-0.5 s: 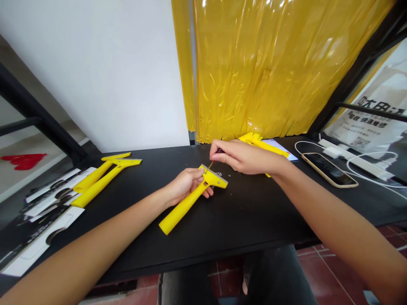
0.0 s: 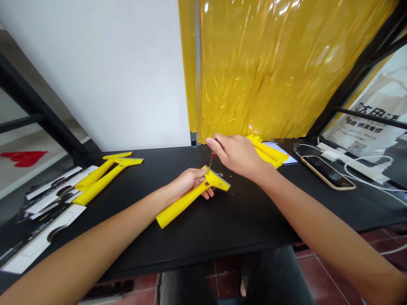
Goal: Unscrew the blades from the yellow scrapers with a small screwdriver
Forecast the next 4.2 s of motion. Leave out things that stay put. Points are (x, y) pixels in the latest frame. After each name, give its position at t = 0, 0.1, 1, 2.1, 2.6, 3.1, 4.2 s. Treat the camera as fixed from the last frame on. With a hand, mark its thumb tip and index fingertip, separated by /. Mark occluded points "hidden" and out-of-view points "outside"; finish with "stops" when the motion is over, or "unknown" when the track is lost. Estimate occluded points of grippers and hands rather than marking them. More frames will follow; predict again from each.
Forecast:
small screwdriver: (212, 154) (213, 155) (220, 165) (225, 164) (228, 163) (227, 160) (229, 162)
left hand: (209, 168)/(215, 180) (208, 169)/(214, 180) (210, 171)/(214, 181) (211, 168)/(213, 171) (213, 169)/(214, 173) stops
right hand: (206, 142)/(216, 151) (209, 143)/(220, 152) (220, 159)/(215, 158) (223, 157)/(222, 158) (227, 156)/(225, 153) (224, 155)/(226, 157) (228, 153)/(222, 144)

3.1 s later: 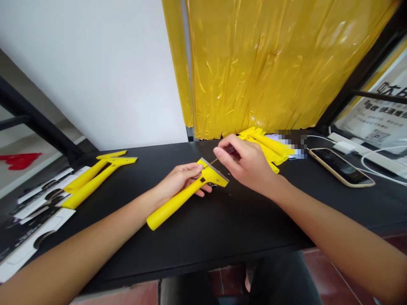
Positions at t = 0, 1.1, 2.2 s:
right hand: (217, 152)/(219, 154) (221, 150)/(215, 139) (213, 155)/(213, 152)

